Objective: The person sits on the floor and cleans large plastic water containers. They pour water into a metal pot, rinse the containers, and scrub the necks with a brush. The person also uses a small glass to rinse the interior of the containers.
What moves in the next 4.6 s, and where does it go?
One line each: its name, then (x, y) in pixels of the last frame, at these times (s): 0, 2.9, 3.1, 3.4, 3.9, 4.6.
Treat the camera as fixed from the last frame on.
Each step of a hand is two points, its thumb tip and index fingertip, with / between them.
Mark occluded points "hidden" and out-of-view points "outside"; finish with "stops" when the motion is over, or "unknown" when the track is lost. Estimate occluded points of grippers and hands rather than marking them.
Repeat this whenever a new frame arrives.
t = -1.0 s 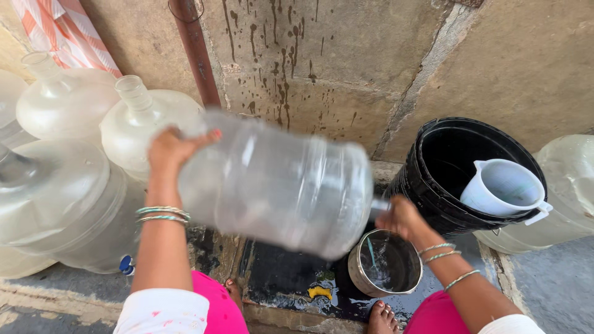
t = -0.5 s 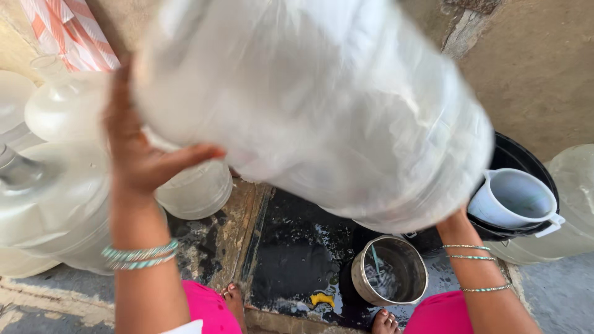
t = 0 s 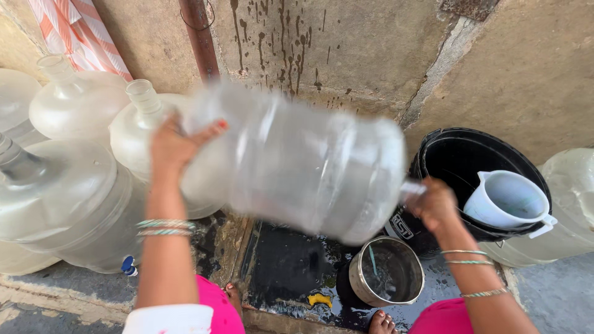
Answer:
large clear plastic water jug: (292, 165) (416, 119) (433, 114) (453, 153) (440, 165) (387, 113)
left hand: (223, 130)/(192, 120) (290, 49)/outside (262, 141)/(248, 116) (343, 229)/(321, 208) (388, 228)/(368, 215) (384, 193)/(368, 182)
right hand: (427, 180)/(416, 181) (355, 208)/(345, 198) (351, 206)/(341, 195) (365, 239)/(355, 227) (406, 242)/(397, 229) (388, 211)/(382, 198)

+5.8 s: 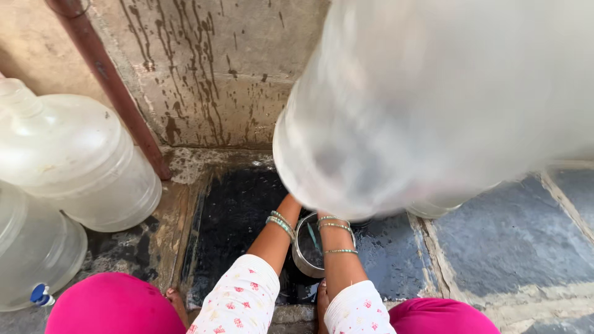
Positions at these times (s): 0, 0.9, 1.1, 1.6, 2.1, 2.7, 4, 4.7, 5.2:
large clear plastic water jug: (427, 102) (325, 92) (341, 92) (339, 82) (347, 19) (292, 27) (348, 71) (233, 97) (279, 98)
left hand: (322, 169)/(316, 164) (293, 167)/(295, 162) (302, 155)/(304, 151) (291, 136)/(299, 131) (246, 141)/(261, 139) (249, 154)/(269, 147) (148, 90)/(155, 53) (113, 101)/(143, 72) (118, 102)/(147, 84)
right hand: (329, 167)/(321, 159) (295, 177)/(290, 172) (302, 177)/(297, 171) (296, 184)/(296, 176) (269, 123)/(287, 107) (251, 136)/(270, 122) (255, 160)/(262, 136) (254, 159)/(269, 131) (248, 157)/(258, 135)

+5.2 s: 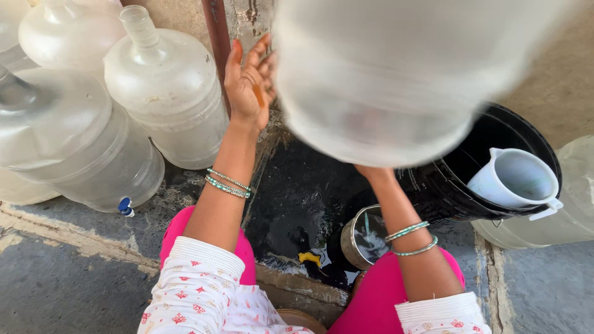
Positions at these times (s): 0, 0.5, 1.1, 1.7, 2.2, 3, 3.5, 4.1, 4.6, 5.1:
large clear plastic water jug: (394, 74) (433, 59) (529, 44) (406, 51) (342, 13) (460, 23) (373, 48) (395, 28) (373, 39) (371, 32)
left hand: (236, 44)/(260, 30) (266, 57)/(292, 41) (328, 108)/(351, 107) (338, 118)/(363, 116) (334, 117)/(359, 122) (328, 116)/(346, 132) (329, 116)/(350, 129) (326, 113)/(347, 128) (326, 119)/(348, 131) (317, 119)/(340, 129)
right hand: (338, 132)/(356, 111) (345, 119)/(365, 101) (366, 107)/(368, 101) (356, 107)/(361, 103) (350, 112)/(355, 106) (364, 114)/(370, 107) (344, 127)/(353, 119) (356, 113)/(362, 106) (346, 129)/(355, 119) (335, 137)/(345, 126)

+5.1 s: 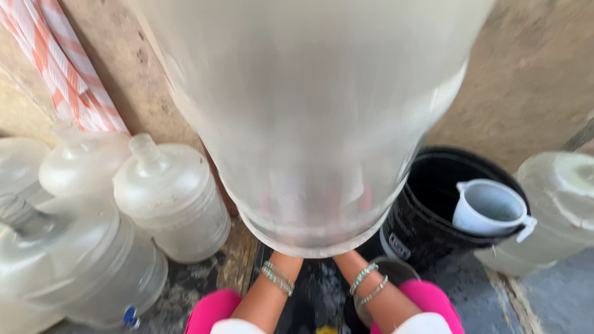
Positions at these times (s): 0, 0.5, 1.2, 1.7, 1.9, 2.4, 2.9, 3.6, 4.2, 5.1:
large clear plastic water jug: (311, 111) (332, 101) (192, 122) (423, 117) (335, 115) (403, 107) (192, 121) (436, 97) (286, 111) (245, 120)
left hand: (287, 183)/(310, 187) (292, 179)/(316, 182) (156, 159)/(186, 149) (182, 137)/(211, 102) (204, 143)/(221, 125) (245, 144)/(254, 124) (181, 161)/(202, 144) (212, 140)/(252, 126) (207, 148)/(222, 123) (200, 154)/(224, 142)
right hand: (303, 195)/(310, 184) (311, 183)/(320, 171) (313, 197)/(328, 175) (322, 190)/(337, 170) (312, 192)/(328, 171) (305, 195)/(320, 173) (306, 186)/(322, 163) (323, 188)/(332, 177) (314, 185)/(327, 167) (324, 185)/(337, 165)

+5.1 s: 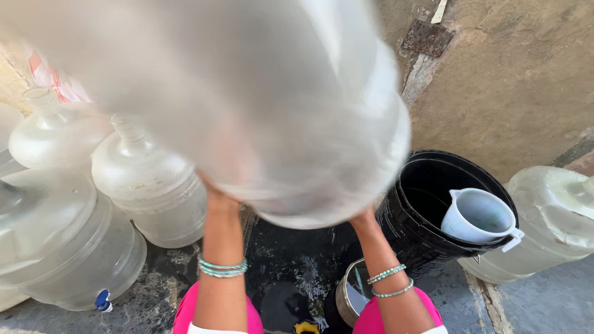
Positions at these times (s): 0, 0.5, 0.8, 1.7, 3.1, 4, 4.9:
large clear plastic water jug: (246, 102) (427, 108) (197, 95) (226, 100) (524, 292) (525, 280) (543, 265)
left hand: (194, 137)/(221, 124) (212, 118)/(230, 99) (180, 139)/(205, 129) (167, 124)/(198, 105) (465, 280)/(480, 254) (455, 262)/(492, 238) (436, 249)/(477, 230)
right hand: (324, 179)/(340, 160) (332, 179)/(348, 160) (320, 185)/(337, 161) (321, 189)/(332, 163) outside/(569, 257) (518, 328)/(493, 323) (536, 292)/(502, 290)

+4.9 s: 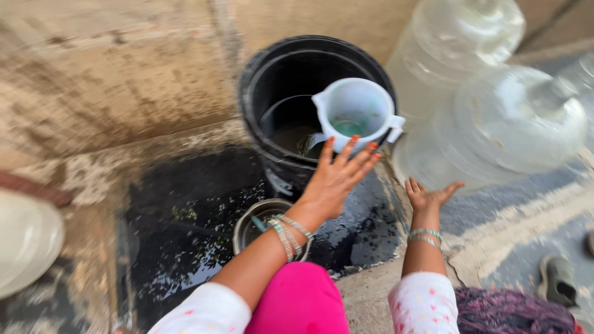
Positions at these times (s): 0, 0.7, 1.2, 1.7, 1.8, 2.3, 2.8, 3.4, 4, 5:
large whitish plastic water jug: (26, 241) (26, 241) outside (22, 203) (32, 213) (133, 203) (75, 221) (84, 257) (108, 210) (179, 201)
small dark scrubber: outside outside outside outside outside outside outside (124, 250) (12, 310) hidden
left hand: (339, 190)/(377, 153) (119, 217)/(110, 190) outside unknown
right hand: (461, 180)/(433, 183) (404, 137)/(416, 132) (220, 220)/(215, 183) (254, 235)/(260, 204) (256, 246)/(262, 217) (265, 237)/(270, 210) (236, 256)/(235, 250) (215, 233)/(212, 224) (204, 209)/(204, 210) (273, 231)/(271, 218)

